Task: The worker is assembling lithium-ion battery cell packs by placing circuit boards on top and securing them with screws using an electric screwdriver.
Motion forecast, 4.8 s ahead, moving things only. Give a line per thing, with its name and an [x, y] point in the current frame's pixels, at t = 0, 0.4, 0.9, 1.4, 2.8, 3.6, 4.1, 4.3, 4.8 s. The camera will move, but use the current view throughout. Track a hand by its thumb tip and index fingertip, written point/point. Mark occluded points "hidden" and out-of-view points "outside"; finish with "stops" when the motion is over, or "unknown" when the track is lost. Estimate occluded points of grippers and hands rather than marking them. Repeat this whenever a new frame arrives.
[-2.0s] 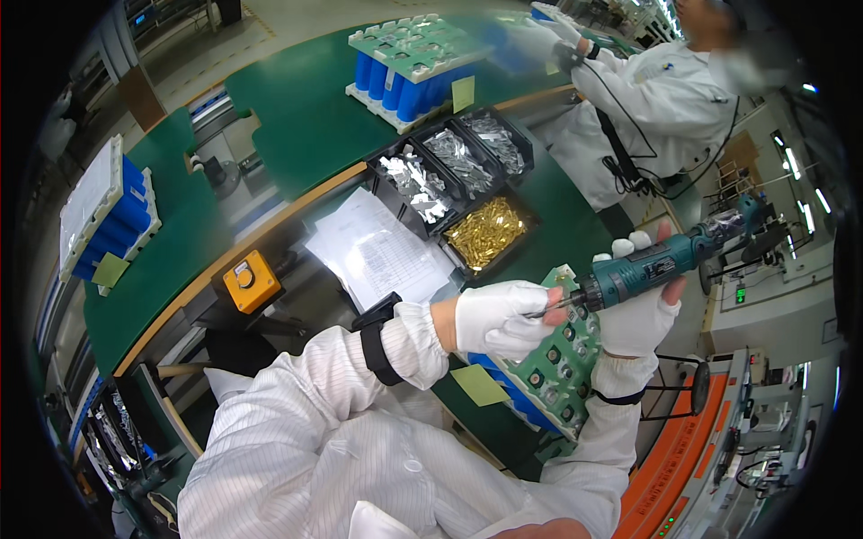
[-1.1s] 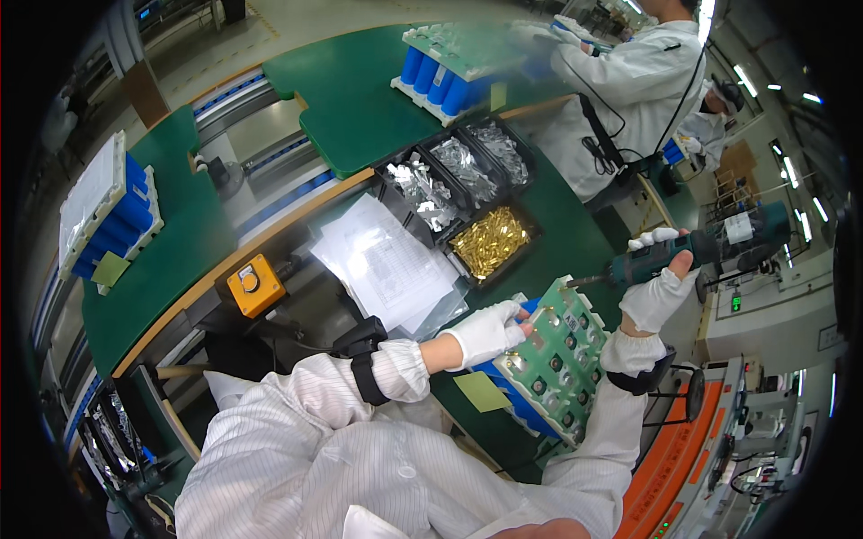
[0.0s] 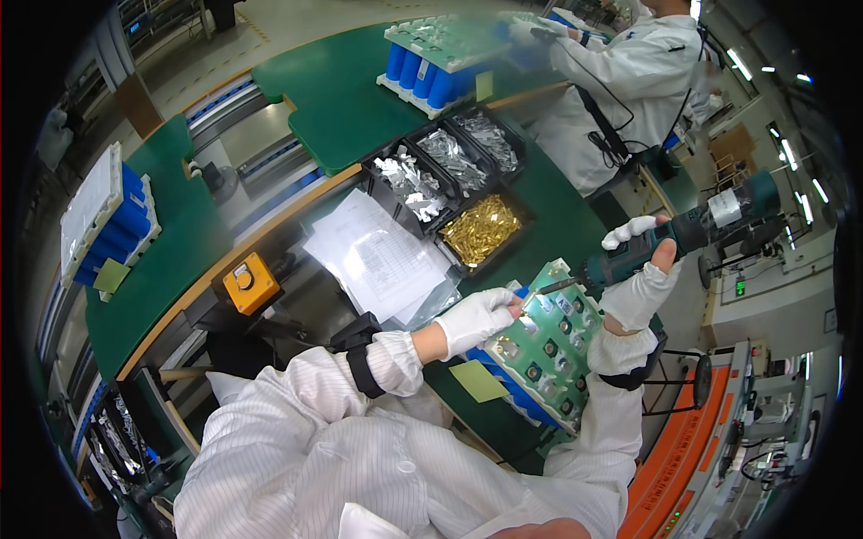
teal electric screwdriver: [663, 243] [672, 245] [666, 241] [654, 251] [525, 236] [539, 263] stops
left hand: [519, 313]/[520, 314] [522, 310]/[524, 311] [524, 310]/[527, 309] [526, 308]/[528, 309] [502, 288]/[493, 277] [516, 322]/[509, 307] [525, 330]/[521, 321] [532, 327]/[531, 315] [549, 304]/[544, 293]
right hand: [668, 242]/[654, 216] [682, 251]/[669, 219] [673, 244]/[662, 214] [666, 256]/[650, 220] [553, 299]/[557, 294] [574, 270]/[581, 270] [586, 261]/[588, 257] [585, 262]/[588, 258] [572, 280]/[575, 275]

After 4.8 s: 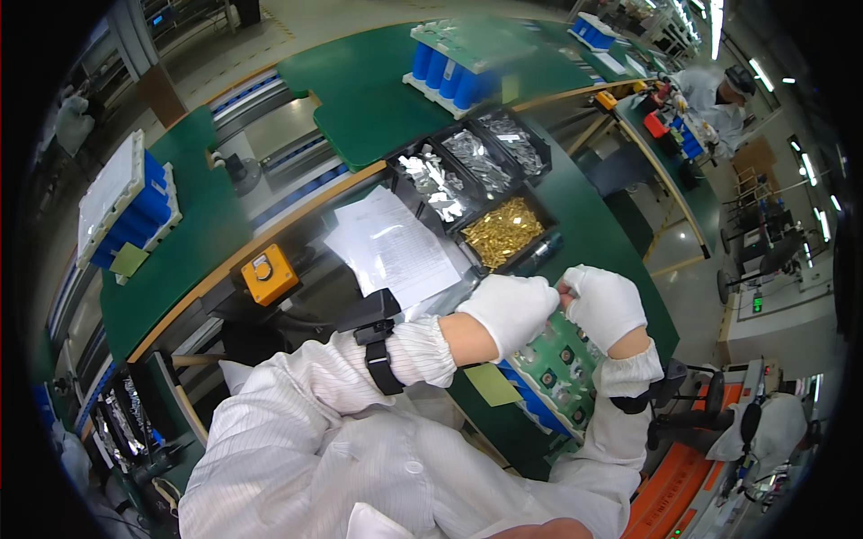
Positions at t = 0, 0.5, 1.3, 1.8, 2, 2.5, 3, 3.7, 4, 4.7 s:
bunch of silver metal strips: hidden hidden hidden [448, 148] [442, 158] [450, 159] [519, 202] [527, 280] stops
left hand: [539, 321]/[535, 309] [455, 208]/[454, 190] [469, 192]/[453, 171] [448, 156]/[445, 136] [437, 168]/[442, 141] [442, 164]/[451, 150] [515, 209]/[522, 204] [526, 245]/[540, 256] [531, 250]/[545, 264] [514, 224]/[543, 253]
right hand: [565, 297]/[569, 293] [561, 275]/[575, 274] [566, 260]/[577, 261] [559, 262]/[570, 262] [557, 263]/[568, 264] [556, 264]/[567, 265] [562, 244]/[572, 210] [522, 296]/[527, 237] [515, 311]/[524, 241] [518, 306]/[530, 242]

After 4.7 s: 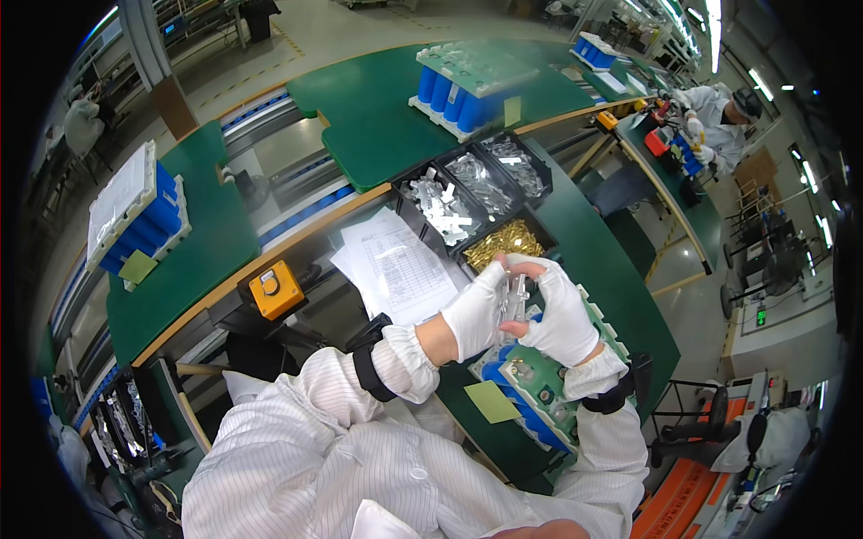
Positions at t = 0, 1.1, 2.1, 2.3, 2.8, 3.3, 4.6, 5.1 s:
bunch of silver metal strips: [514, 296] [510, 305] [578, 327] [567, 318] [573, 322] [579, 360] [584, 355] [573, 321]
silver metal strip: hidden hidden hidden hidden hidden hidden [604, 361] [578, 376]
left hand: [502, 251]/[530, 277] [501, 261]/[521, 284] [596, 328]/[601, 324] [584, 327]/[589, 320] [589, 334]/[595, 325] [596, 355]/[593, 362] [591, 348]/[591, 354] [580, 328]/[586, 317]
right hand: [505, 327]/[516, 268] [501, 327]/[508, 267] [626, 331]/[630, 332] [621, 335]/[623, 334] [609, 339]/[613, 337] [615, 354]/[618, 352] [609, 362]/[617, 360] [581, 379]/[587, 374]

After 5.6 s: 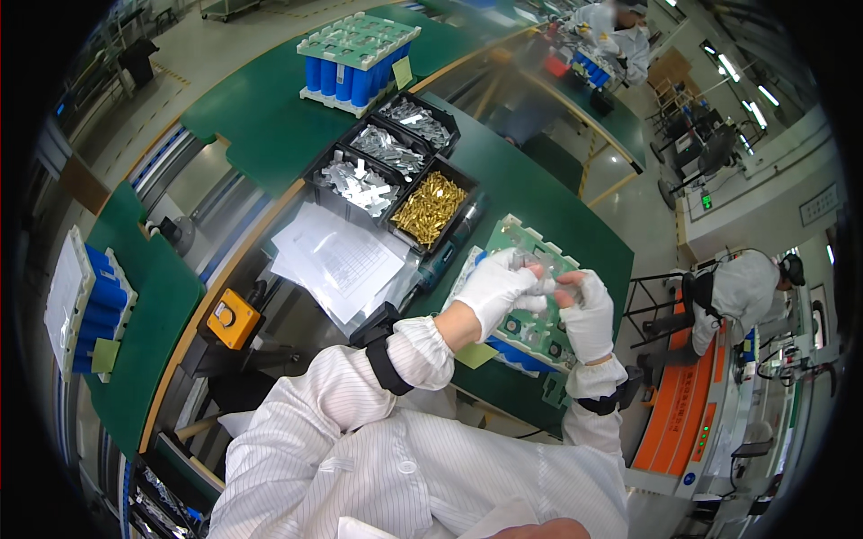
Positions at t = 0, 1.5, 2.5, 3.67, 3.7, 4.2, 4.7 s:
bunch of silver metal strips: [526, 263] [542, 295] [538, 275] [551, 294] [556, 288] [549, 276] [434, 176]
silver metal strip: [553, 287] hidden hidden hidden hidden hidden [522, 331]
silver metal strip: hidden [560, 300] [581, 303] hidden hidden hidden [574, 303]
silver metal strip: hidden hidden hidden [570, 304] [595, 319] [569, 330] [567, 328]
left hand: [538, 268]/[542, 264] [556, 296]/[553, 300] [544, 292]/[554, 283] [555, 304]/[553, 309] [555, 301]/[554, 305] [550, 286]/[554, 287] [441, 183]/[438, 182]
right hand: [551, 297]/[560, 282] [566, 305]/[572, 299] [584, 305]/[587, 301] [580, 307]/[584, 305] [584, 307]/[588, 305] [575, 331]/[583, 325] [612, 267]/[614, 260]

